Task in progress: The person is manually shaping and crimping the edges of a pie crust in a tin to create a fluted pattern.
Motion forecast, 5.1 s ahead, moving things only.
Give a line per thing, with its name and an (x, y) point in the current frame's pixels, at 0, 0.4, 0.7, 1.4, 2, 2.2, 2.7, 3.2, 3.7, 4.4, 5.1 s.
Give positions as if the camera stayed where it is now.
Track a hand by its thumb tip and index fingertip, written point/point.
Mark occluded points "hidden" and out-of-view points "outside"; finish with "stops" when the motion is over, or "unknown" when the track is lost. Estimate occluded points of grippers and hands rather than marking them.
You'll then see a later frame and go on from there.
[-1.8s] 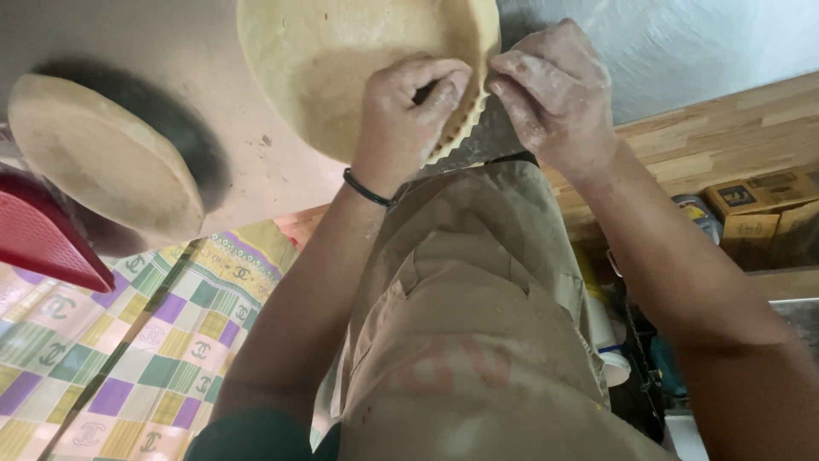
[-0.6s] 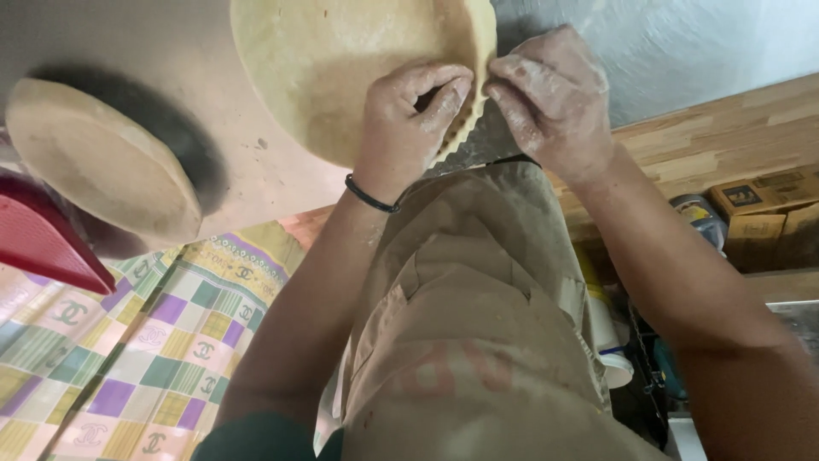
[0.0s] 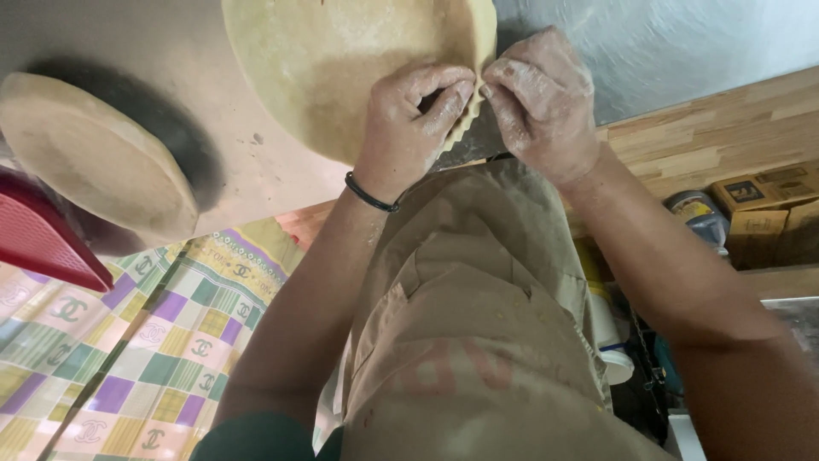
left hand: (468, 82)/(479, 90) (455, 77)/(468, 68) (458, 82)/(471, 80) (445, 76)/(457, 69) (457, 90)/(471, 93) (472, 90)/(464, 130) (459, 79)/(471, 71) (461, 87)/(473, 87) (469, 85)/(480, 98) (468, 89)/(478, 107) (472, 96)/(478, 120)
right hand: (485, 71)/(488, 74) (499, 73)/(507, 53) (485, 76)/(491, 59) (500, 88)/(512, 68) (483, 85)/(490, 72) (490, 85)/(490, 78) (500, 72)/(504, 55) (489, 80)/(493, 64) (488, 82)/(492, 63) (492, 82)/(499, 66) (494, 81)/(496, 82)

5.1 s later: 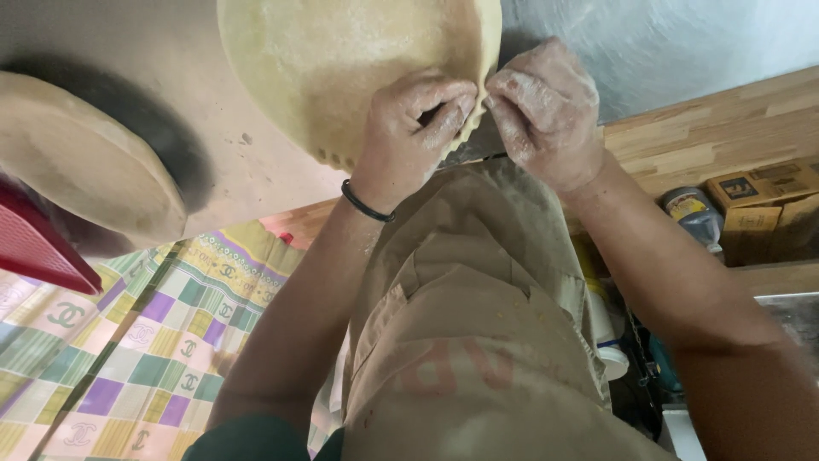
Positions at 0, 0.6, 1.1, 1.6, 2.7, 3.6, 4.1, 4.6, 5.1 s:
left hand: (468, 96)/(475, 121) (463, 90)/(477, 87) (467, 110)/(477, 123) (468, 98)/(482, 102) (465, 97)/(475, 113) (474, 97)/(480, 114) (453, 94)/(470, 85) (467, 94)/(481, 98) (462, 105)/(470, 122)
right hand: (491, 81)/(494, 81) (492, 83)/(498, 61) (493, 97)/(493, 96) (495, 91)/(501, 72) (497, 96)/(500, 93) (490, 92)/(492, 83) (510, 89)/(521, 72) (492, 92)/(501, 72) (494, 100)/(496, 105)

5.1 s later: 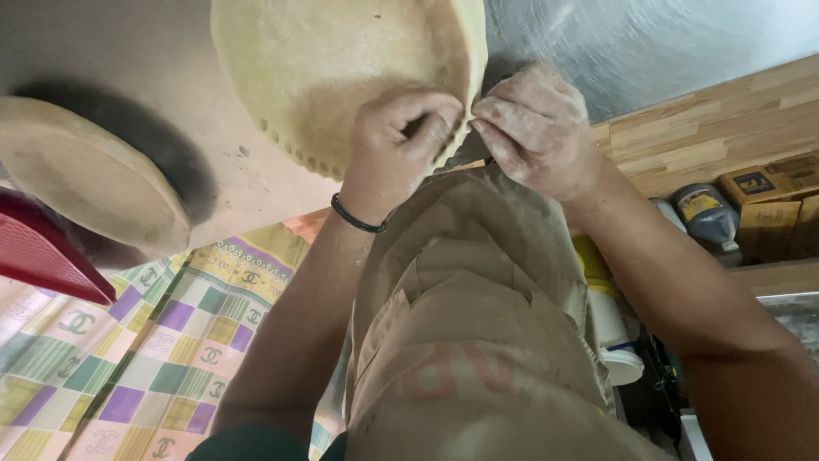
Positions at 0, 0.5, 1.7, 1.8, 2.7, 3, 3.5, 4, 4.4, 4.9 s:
left hand: (445, 111)/(453, 127) (447, 106)/(460, 104) (453, 103)/(462, 105) (454, 103)/(464, 113) (448, 110)/(462, 115) (455, 111)/(466, 112) (449, 109)/(456, 123) (452, 112)/(460, 101) (461, 113)/(470, 120) (447, 108)/(459, 94)
right hand: (475, 105)/(478, 109) (475, 102)/(481, 79) (476, 95)/(478, 76) (473, 97)/(478, 79) (473, 103)/(481, 85) (475, 101)/(478, 85) (477, 107)/(481, 106) (476, 101)/(479, 80) (480, 98)/(478, 93) (480, 91)/(484, 85)

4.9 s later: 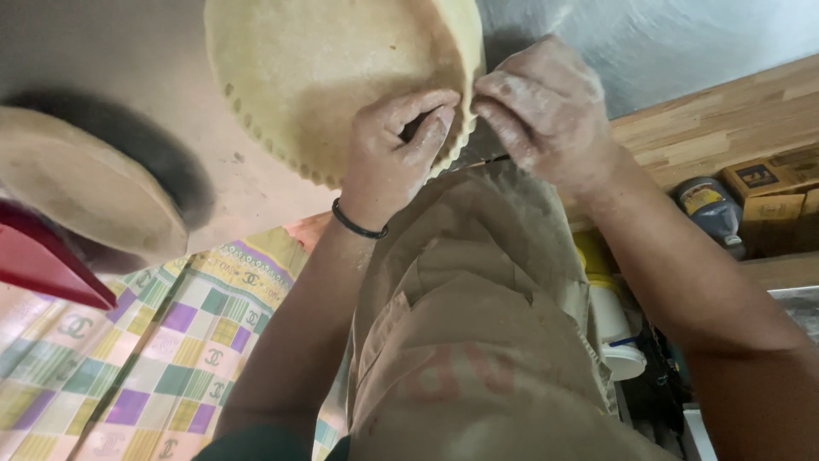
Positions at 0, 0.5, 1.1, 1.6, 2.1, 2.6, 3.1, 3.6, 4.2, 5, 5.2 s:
left hand: (444, 111)/(455, 97) (455, 106)/(468, 114) (431, 104)/(444, 94) (450, 111)/(463, 111) (450, 111)/(453, 128) (445, 114)/(452, 101) (455, 112)/(466, 119) (443, 110)/(451, 95) (446, 111)/(460, 110) (441, 115)/(453, 99) (442, 115)/(453, 99)
right hand: (476, 94)/(480, 88) (471, 99)/(472, 84) (493, 89)/(495, 76) (467, 99)/(471, 85) (472, 105)/(472, 93) (469, 99)/(471, 81) (466, 95)/(471, 92) (480, 96)/(480, 74) (464, 97)/(466, 87) (467, 99)/(473, 80) (467, 100)/(471, 82)

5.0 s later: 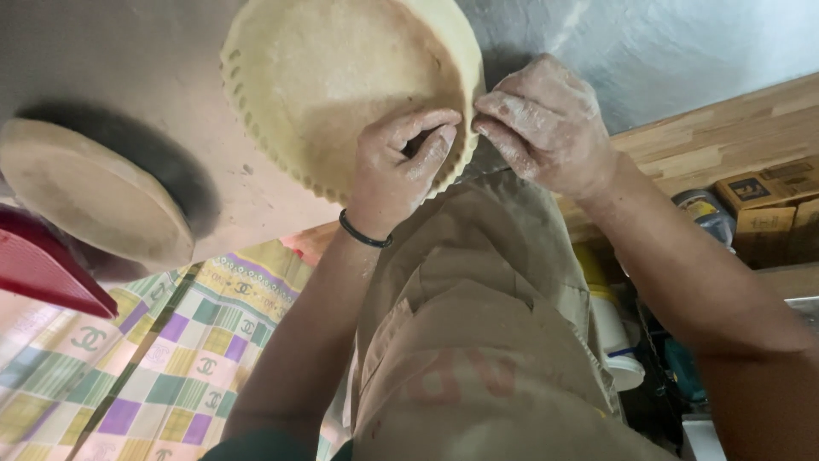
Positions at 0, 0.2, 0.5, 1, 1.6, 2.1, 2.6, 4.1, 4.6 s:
pie tin with fluted crust: (352, 85) (351, 87) (351, 87) (353, 85) (353, 85) (351, 88) (367, 88) (324, 69) (326, 67)
left hand: (447, 132)/(458, 117) (448, 132)/(458, 117) (450, 132)/(465, 127) (445, 134)/(459, 127) (450, 129)/(464, 121) (449, 134)/(458, 128) (268, 180)/(287, 148) (421, 135)/(425, 157) (415, 137)/(428, 154)
right hand: (472, 118)/(478, 100) (472, 119)/(477, 102) (471, 118)/(472, 106) (479, 120)/(484, 115) (474, 116)/(474, 101) (472, 121)/(474, 115) (503, 87)/(496, 26) (441, 132)/(449, 124) (442, 136)/(449, 127)

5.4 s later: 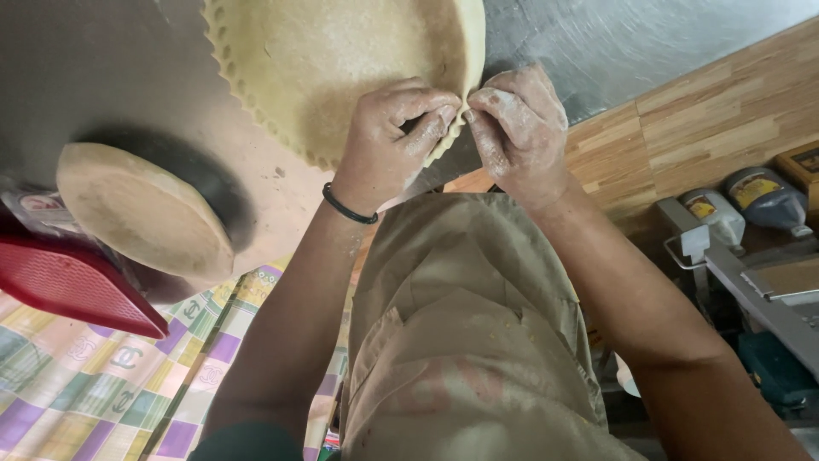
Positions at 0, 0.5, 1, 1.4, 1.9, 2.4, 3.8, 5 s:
left hand: (447, 108)/(457, 129) (444, 92)/(457, 95) (447, 99)/(463, 107) (433, 85)/(446, 79) (446, 90)/(460, 82) (451, 96)/(465, 89) (445, 89)/(459, 77) (447, 89)/(459, 73)
right hand: (471, 100)/(474, 100) (473, 94)/(480, 74) (472, 87)/(474, 79) (479, 88)/(481, 75) (473, 78)/(476, 59) (476, 78)/(477, 70) (485, 71)/(490, 49) (476, 67)/(484, 43)

